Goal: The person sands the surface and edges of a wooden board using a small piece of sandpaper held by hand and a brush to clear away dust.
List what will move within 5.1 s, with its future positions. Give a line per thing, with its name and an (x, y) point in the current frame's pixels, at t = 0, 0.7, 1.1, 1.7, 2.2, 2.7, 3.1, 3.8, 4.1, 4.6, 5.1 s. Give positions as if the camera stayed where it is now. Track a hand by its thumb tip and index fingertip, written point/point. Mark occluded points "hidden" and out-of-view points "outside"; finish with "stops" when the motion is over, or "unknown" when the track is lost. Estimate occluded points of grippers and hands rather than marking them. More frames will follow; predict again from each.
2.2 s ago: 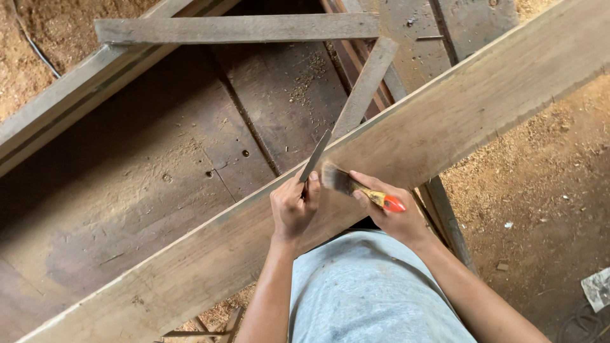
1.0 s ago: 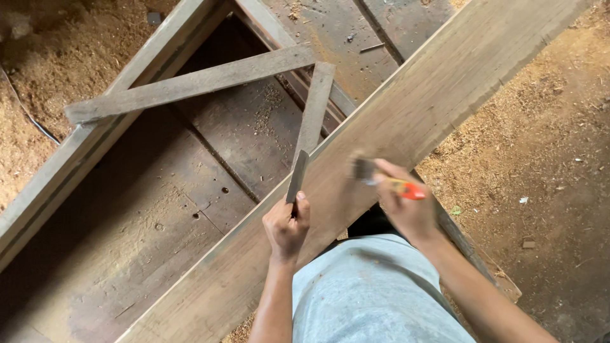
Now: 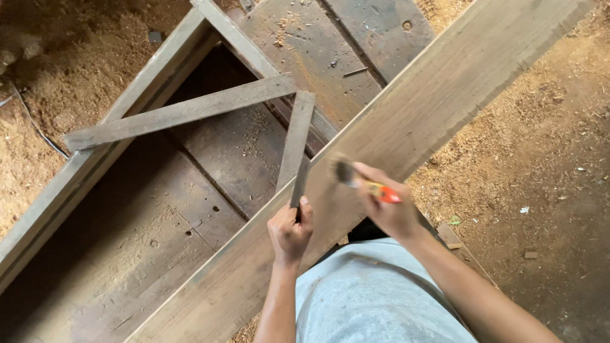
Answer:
left hand: (304, 198)/(302, 213) (315, 182)/(314, 200) (322, 181)/(321, 199) (340, 181)/(336, 193) (320, 182)/(319, 187) (318, 182)/(315, 168) (330, 158)/(329, 140) (339, 152)/(335, 134) (344, 149)/(339, 133) (340, 147)/(344, 123) (343, 151)/(353, 126)
right hand: (365, 186)/(363, 168) (388, 172)/(385, 161) (402, 207)/(396, 193) (414, 181)/(411, 171) (399, 171)/(400, 163) (408, 166)/(405, 165) (438, 163)/(437, 169) (404, 159)/(403, 144) (448, 146)/(445, 147) (457, 164)/(455, 165) (439, 165)/(437, 166)

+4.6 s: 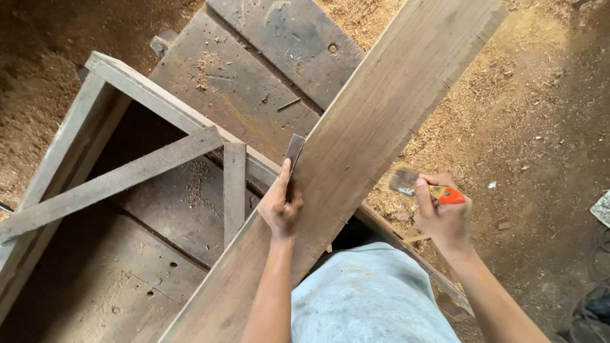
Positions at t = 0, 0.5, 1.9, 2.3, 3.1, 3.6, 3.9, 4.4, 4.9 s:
left hand: (290, 183)/(285, 162) (294, 186)/(296, 162) (330, 163)/(332, 130) (332, 164)/(333, 132) (325, 157)/(325, 130) (331, 154)/(333, 129) (337, 155)/(340, 123) (338, 151)/(339, 123) (346, 142)/(349, 116)
right hand: (408, 179)/(409, 178) (393, 181)/(393, 179) (405, 151)/(402, 143) (400, 159)/(399, 145) (443, 140)/(442, 143) (452, 127)/(453, 128) (405, 131)/(405, 120) (407, 129)/(407, 122) (403, 111)/(404, 102)

